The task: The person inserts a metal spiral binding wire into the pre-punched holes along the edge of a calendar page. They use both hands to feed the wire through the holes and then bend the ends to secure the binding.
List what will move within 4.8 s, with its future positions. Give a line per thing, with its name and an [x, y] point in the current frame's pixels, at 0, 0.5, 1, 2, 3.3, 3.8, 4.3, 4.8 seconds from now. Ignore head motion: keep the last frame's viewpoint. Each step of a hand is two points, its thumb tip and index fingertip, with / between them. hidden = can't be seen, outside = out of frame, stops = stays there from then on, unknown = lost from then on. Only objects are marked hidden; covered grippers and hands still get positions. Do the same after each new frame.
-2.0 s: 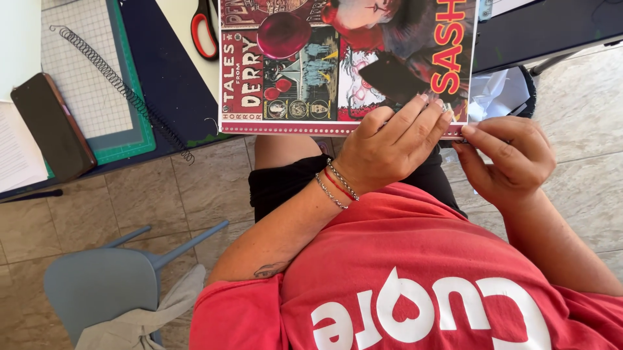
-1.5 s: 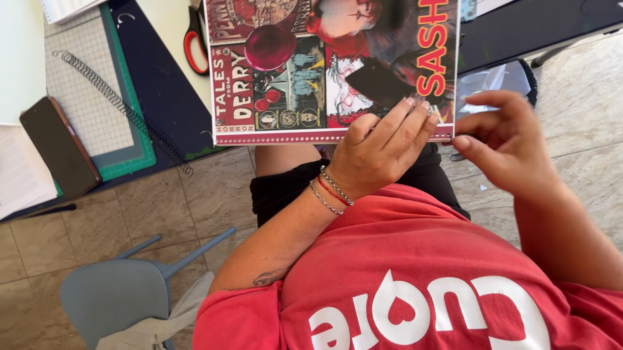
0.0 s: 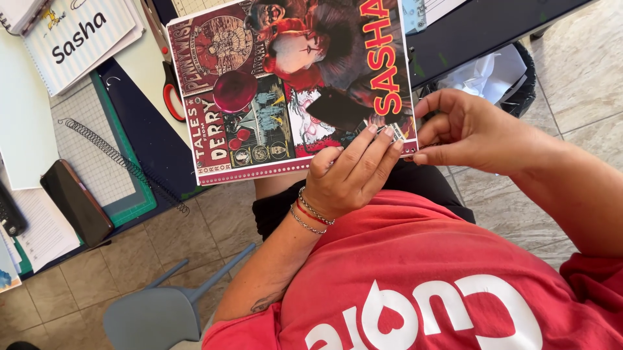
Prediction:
punched page stack with red horror SASHA cover: [290, 78] [294, 78] [294, 79] [294, 82] [282, 93] stops
left hand: [386, 156]/[401, 141] [385, 154]/[399, 143] [386, 153]/[400, 142] [385, 157]/[397, 146] [403, 149]/[412, 133] [401, 140]/[407, 129] [401, 140]/[407, 130] [403, 144]/[404, 137]
right hand: [421, 161]/[414, 119] [418, 160]/[406, 109] [420, 153]/[406, 116] [423, 170]/[404, 109] [434, 137]/[424, 135] [444, 133]/[437, 124] [435, 134]/[444, 124] [440, 139]/[439, 133]

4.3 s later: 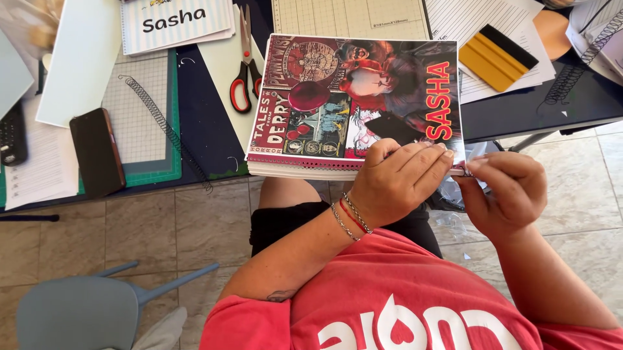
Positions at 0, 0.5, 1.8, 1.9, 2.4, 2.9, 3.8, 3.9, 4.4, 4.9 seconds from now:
punched page stack with red horror SASHA cover: [358, 102] [356, 103] [356, 100] [356, 100] [354, 101] [355, 100] [393, 52] [377, 53] [363, 55] [364, 65]
black spiral binding wire: [469, 172] hidden [468, 182] [457, 180] [488, 183] [524, 145] outside [611, 84] [576, 79] [596, 73]
left hand: [445, 162]/[451, 155] [449, 162]/[450, 158] [430, 167]/[434, 161] [429, 167]/[435, 161] [430, 164]/[435, 159] [431, 161]/[435, 158] outside outside outside [427, 34]/outside
right hand: [461, 172]/[471, 164] [467, 174]/[466, 170] [449, 181]/[460, 167] [450, 181]/[458, 166] [452, 176]/[454, 168] [451, 176]/[458, 167] outside outside outside outside

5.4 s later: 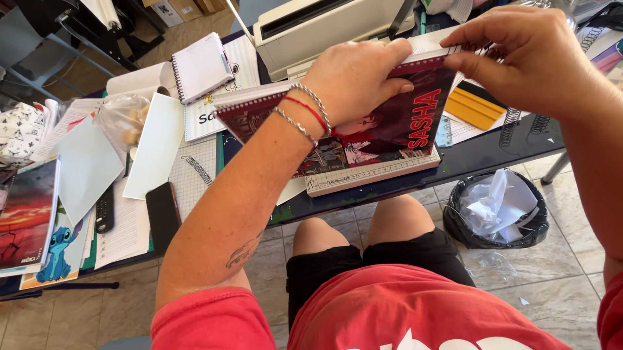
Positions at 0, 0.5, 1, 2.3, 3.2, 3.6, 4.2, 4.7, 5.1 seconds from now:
punched page stack with red horror SASHA cover: [346, 122] [345, 127] [338, 125] [341, 127] [347, 124] [345, 135] stops
black spiral binding wire: [512, 115] [508, 132] [474, 61] [505, 77] [508, 62] [516, 81] [515, 88] [509, 79] [512, 83]
left hand: [408, 87]/[392, 66] [402, 90]/[394, 67] [399, 93]/[392, 71] [426, 81]/[421, 75] [437, 80]/[422, 70] [444, 92]/[427, 83] [447, 100]/[432, 92] [445, 98]/[430, 83] [441, 96]/[434, 84]
right hand: [448, 57]/[449, 43] [452, 59]/[450, 42] [454, 59]/[449, 41] [466, 62]/[453, 52] [458, 59]/[455, 52] [456, 81]/[459, 65] [466, 85]/[462, 73] [465, 76]/[465, 57] [464, 76]/[464, 68]

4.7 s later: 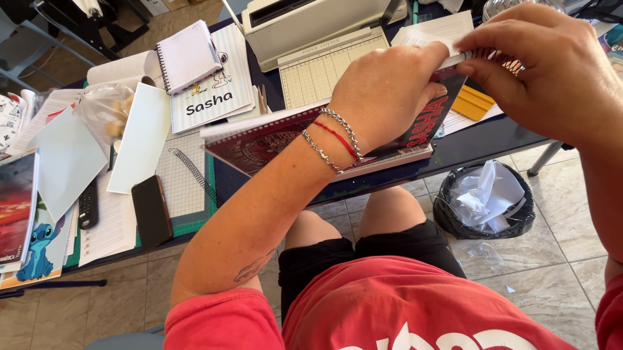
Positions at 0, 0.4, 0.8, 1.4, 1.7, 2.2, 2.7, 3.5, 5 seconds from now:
punched page stack with red horror SASHA cover: [336, 124] [335, 126] [336, 126] [337, 125] [336, 125] [338, 125] [339, 123] [352, 108] [344, 85]
black spiral binding wire: [508, 64] [511, 68] [508, 75] [520, 67] [519, 63] [509, 64] [491, 58] [460, 107] [461, 86]
left hand: [442, 84]/[427, 69] [439, 83]/[431, 70] [439, 84]/[431, 70] [440, 85]/[432, 71] [438, 88]/[432, 68] [440, 88]/[428, 71] [412, 82]/[419, 59] [304, 82]/[239, 24] [290, 128]/[270, 118]
right hand: [463, 61]/[463, 41] [462, 61]/[462, 53] [466, 65]/[461, 55] [471, 70]/[462, 48] [468, 64]/[463, 49] [458, 68]/[461, 53] [457, 56]/[461, 37] [428, 67]/[441, 51] [447, 41]/[466, 5]

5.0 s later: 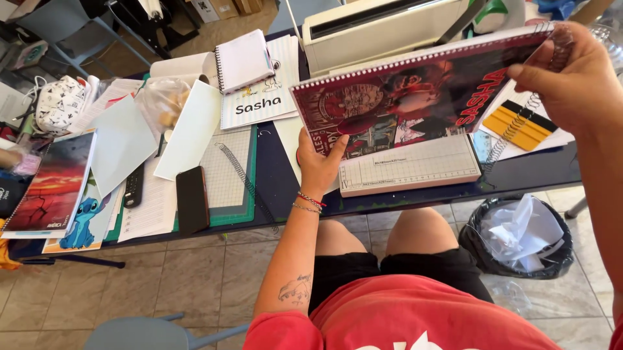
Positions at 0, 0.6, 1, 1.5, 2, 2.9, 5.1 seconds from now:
punched page stack with red horror SASHA cover: [404, 102] [410, 104] [410, 100] [413, 101] [407, 102] [424, 102] [413, 109]
black spiral binding wire: [524, 115] [535, 111] [530, 110] [545, 113] [543, 114] [550, 118] outside
left hand: [344, 137]/[326, 125] [349, 143]/[330, 128] [358, 146]/[326, 123] [360, 144]/[330, 125] [359, 141]/[328, 127] [532, 52]/[526, 49] [530, 59]/[516, 57]
right hand: [514, 70]/[538, 38] [511, 76]/[532, 53] [511, 85]/[524, 56] [516, 84]/[539, 59] [510, 89]/[524, 63] [518, 92]/[529, 64] [544, 51]/[537, 46]

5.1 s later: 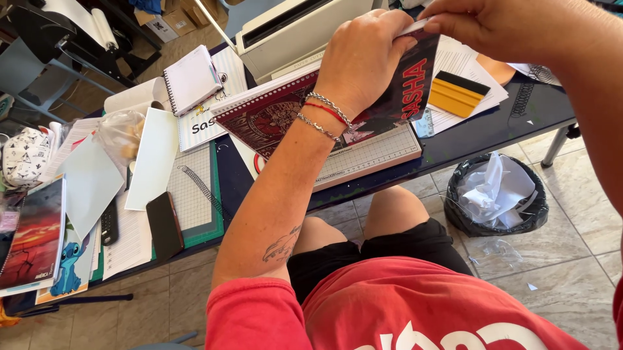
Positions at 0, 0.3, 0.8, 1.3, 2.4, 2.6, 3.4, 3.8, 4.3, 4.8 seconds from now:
punched page stack with red horror SASHA cover: [326, 105] [324, 106] [324, 106] [321, 108] [351, 141] [354, 141] [367, 158] [371, 139] [371, 141] [358, 165]
black spiral binding wire: [526, 83] [527, 73] [532, 61] [526, 68] hidden hidden [491, 133] [590, 130] [580, 119] [476, 183]
left hand: [412, 39]/[401, 39] [412, 40]/[402, 39] [413, 43]/[400, 44] [416, 42]/[403, 41] [439, 118]/[439, 106] [440, 129]/[441, 118] [449, 168]/[451, 156] [450, 165]/[453, 150] [450, 160]/[453, 147] [446, 194]/[448, 183]
right hand: [428, 27]/[424, 23] [430, 27]/[426, 18] [442, 36]/[424, 25] [433, 35]/[428, 28] [470, 133]/[471, 114] [471, 142]/[473, 126] [475, 180]/[473, 165] [469, 168]/[463, 148] [465, 168]/[464, 151] [492, 214]/[473, 160]

